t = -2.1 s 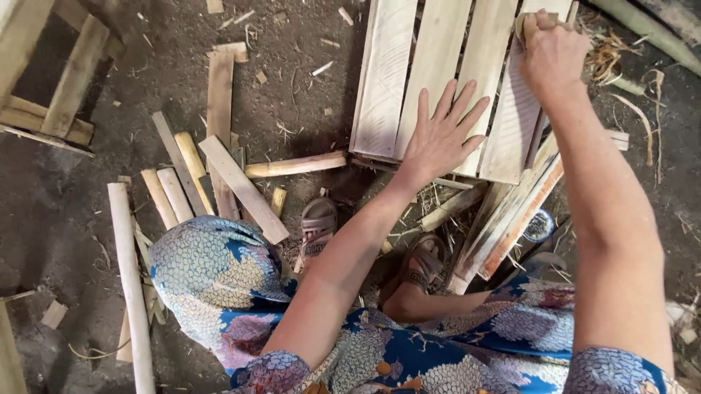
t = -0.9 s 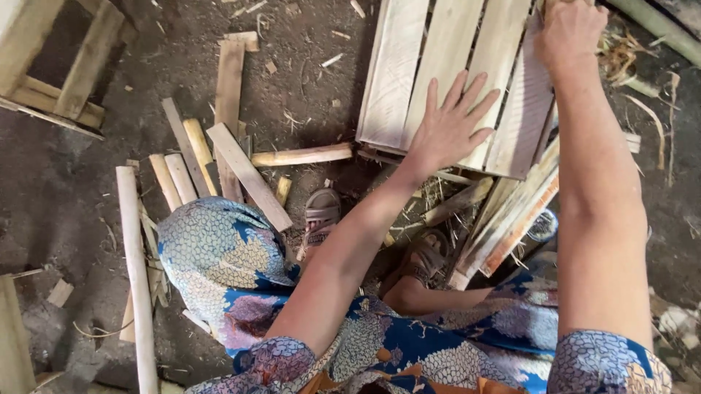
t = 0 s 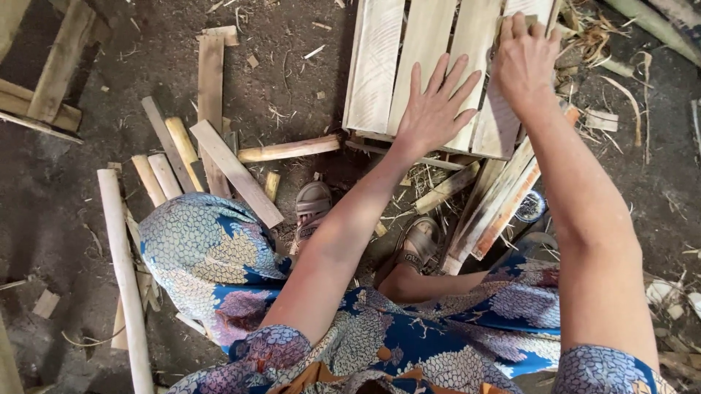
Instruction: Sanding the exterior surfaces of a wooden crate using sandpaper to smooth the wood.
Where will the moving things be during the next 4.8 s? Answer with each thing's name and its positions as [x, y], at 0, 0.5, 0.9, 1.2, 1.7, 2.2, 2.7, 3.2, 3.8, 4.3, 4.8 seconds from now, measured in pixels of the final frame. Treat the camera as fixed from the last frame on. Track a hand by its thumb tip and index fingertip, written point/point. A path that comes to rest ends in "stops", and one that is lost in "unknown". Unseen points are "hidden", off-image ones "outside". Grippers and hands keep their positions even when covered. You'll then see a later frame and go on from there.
folded brown sandpaper: [524, 27] [524, 22] [523, 17] [517, 58] [520, 43] [522, 41] [525, 37] outside outside [526, 5] hidden
right hand: [510, 45]/[516, 21] outside [508, 37]/[515, 5] [504, 71]/[505, 43] [505, 56]/[504, 33] [504, 58]/[505, 36] [504, 55]/[508, 25] [503, 3]/outside [504, 2]/outside [506, 34]/outside outside

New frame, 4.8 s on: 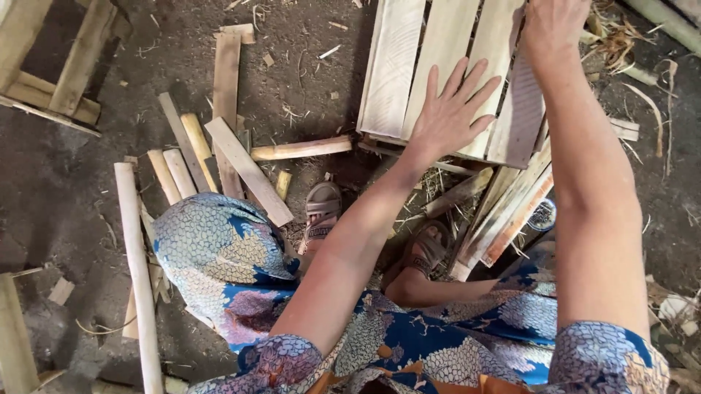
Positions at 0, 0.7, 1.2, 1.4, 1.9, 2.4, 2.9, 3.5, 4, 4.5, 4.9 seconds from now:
folded brown sandpaper: hidden hidden [548, 28] [541, 45] [544, 29] [547, 13] [547, 21] [556, 2] [550, 21] [544, 39] [544, 36]
right hand: [538, 1]/outside [525, 7]/outside [528, 42]/[533, 17] [522, 64]/[525, 34] [543, 4]/outside [526, 34]/outside [523, 39]/[526, 6] [535, 22]/outside [534, 13]/outside [524, 54]/[527, 30] outside

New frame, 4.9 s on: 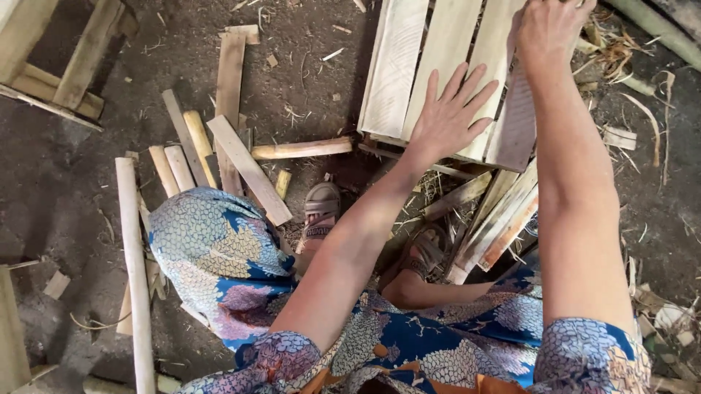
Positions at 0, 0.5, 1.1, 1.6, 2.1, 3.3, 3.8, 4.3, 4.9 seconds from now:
folded brown sandpaper: [547, 49] [547, 46] [566, 12] [547, 37] hidden [546, 178] [507, 183] [518, 170] [520, 166]
left hand: [488, 120]/[491, 82] [487, 121]/[490, 83] [488, 120]/[491, 83] [486, 122]/[487, 85] [485, 118]/[488, 79] [486, 115]/[487, 138] [447, 126]/[452, 119] [475, 103]/[486, 111] [485, 134]/[478, 104]
right hand: [534, 12]/[543, 7] [526, 62]/[531, 28] [539, 28]/outside [525, 56]/[532, 25] unknown

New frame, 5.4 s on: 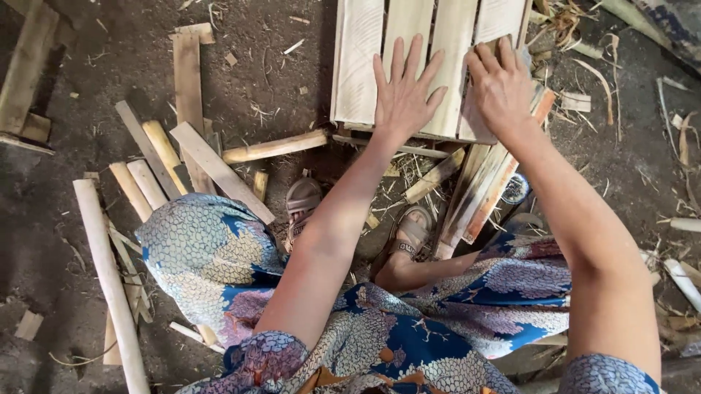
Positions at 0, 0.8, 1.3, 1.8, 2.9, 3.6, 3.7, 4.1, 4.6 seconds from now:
folded brown sandpaper: [493, 49] outside hidden hidden hidden hidden hidden outside [518, 5]
right hand: [477, 71]/[474, 47] outside unknown

